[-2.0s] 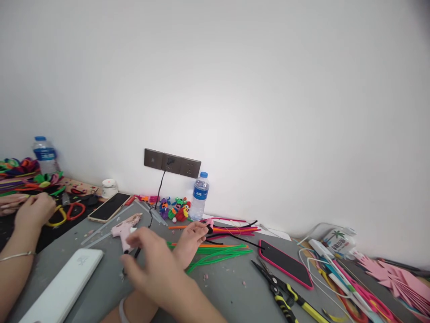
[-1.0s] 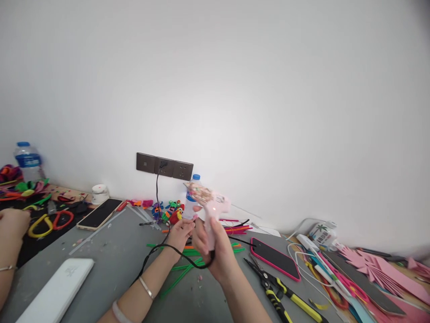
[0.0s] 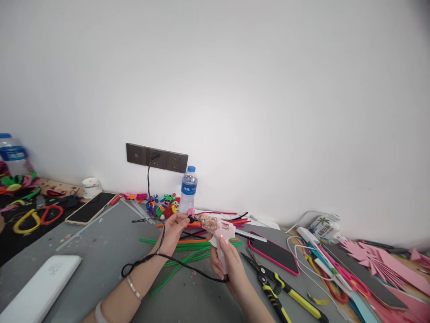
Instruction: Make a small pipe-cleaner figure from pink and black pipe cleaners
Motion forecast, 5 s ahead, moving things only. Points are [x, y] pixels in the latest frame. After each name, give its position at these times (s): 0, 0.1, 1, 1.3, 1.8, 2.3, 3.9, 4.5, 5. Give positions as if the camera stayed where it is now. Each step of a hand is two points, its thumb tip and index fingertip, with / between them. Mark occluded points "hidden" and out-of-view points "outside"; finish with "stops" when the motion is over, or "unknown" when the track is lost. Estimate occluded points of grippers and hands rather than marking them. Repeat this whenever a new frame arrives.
pink hot glue gun: [219, 230] [220, 231] [220, 230] [219, 230] [219, 230] [219, 231] [106, 195] [78, 239] [82, 243]
right hand: [221, 235]/[211, 243] [221, 236]/[211, 243] [223, 235]/[211, 242] [222, 236]/[211, 244] [221, 236]/[211, 246] [220, 236]/[212, 249] [97, 220]/[112, 201] [62, 276]/[90, 229] [175, 272]/[172, 248]

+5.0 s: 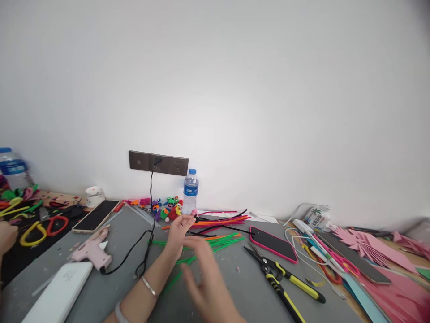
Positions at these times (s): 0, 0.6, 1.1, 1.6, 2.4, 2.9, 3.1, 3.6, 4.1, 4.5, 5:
yellow and black snips: [269, 269] [274, 274] [262, 247] [235, 217] [248, 229] [226, 237] stops
left hand: [195, 218]/[191, 220] [195, 219]/[191, 221] [195, 218]/[191, 222] [199, 220]/[194, 224] [199, 221]/[195, 225] [202, 223]/[198, 227] [201, 224]/[198, 227] [202, 222]/[198, 226] [201, 222]/[197, 225] stops
right hand: [188, 266]/[183, 245] [281, 298]/[289, 303] [267, 263]/[261, 263] [232, 228]/[234, 233] [242, 230]/[232, 243] [220, 241]/[223, 257] stops

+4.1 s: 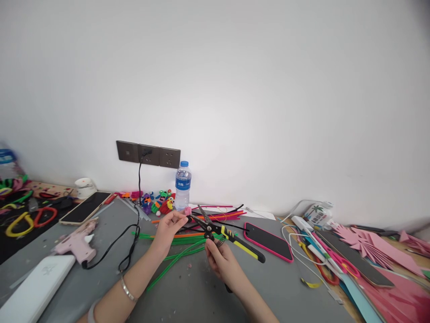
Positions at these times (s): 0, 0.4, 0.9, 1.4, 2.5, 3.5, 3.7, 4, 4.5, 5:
left hand: [188, 217]/[184, 220] [188, 217]/[184, 222] [186, 216]/[183, 221] [186, 217]/[183, 221] [186, 217]/[184, 215] [185, 217]/[182, 216] [186, 217]/[182, 216] [186, 218]/[181, 218] [188, 218]/[179, 225] [187, 218]/[175, 230]

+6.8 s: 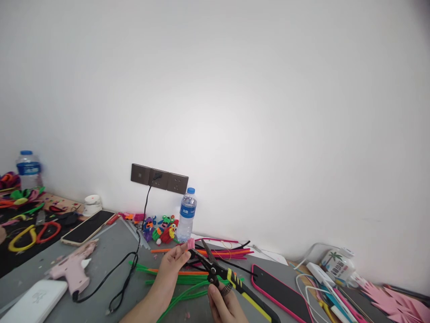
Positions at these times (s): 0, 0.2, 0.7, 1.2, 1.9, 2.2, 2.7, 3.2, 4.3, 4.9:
right hand: [212, 283]/[205, 289] [212, 282]/[205, 287] [211, 282]/[208, 297] [212, 283]/[207, 294] [211, 282]/[209, 300] [211, 284]/[209, 299] [212, 283]/[206, 291] [210, 283]/[210, 301] [212, 283]/[208, 295] [211, 282]/[210, 299]

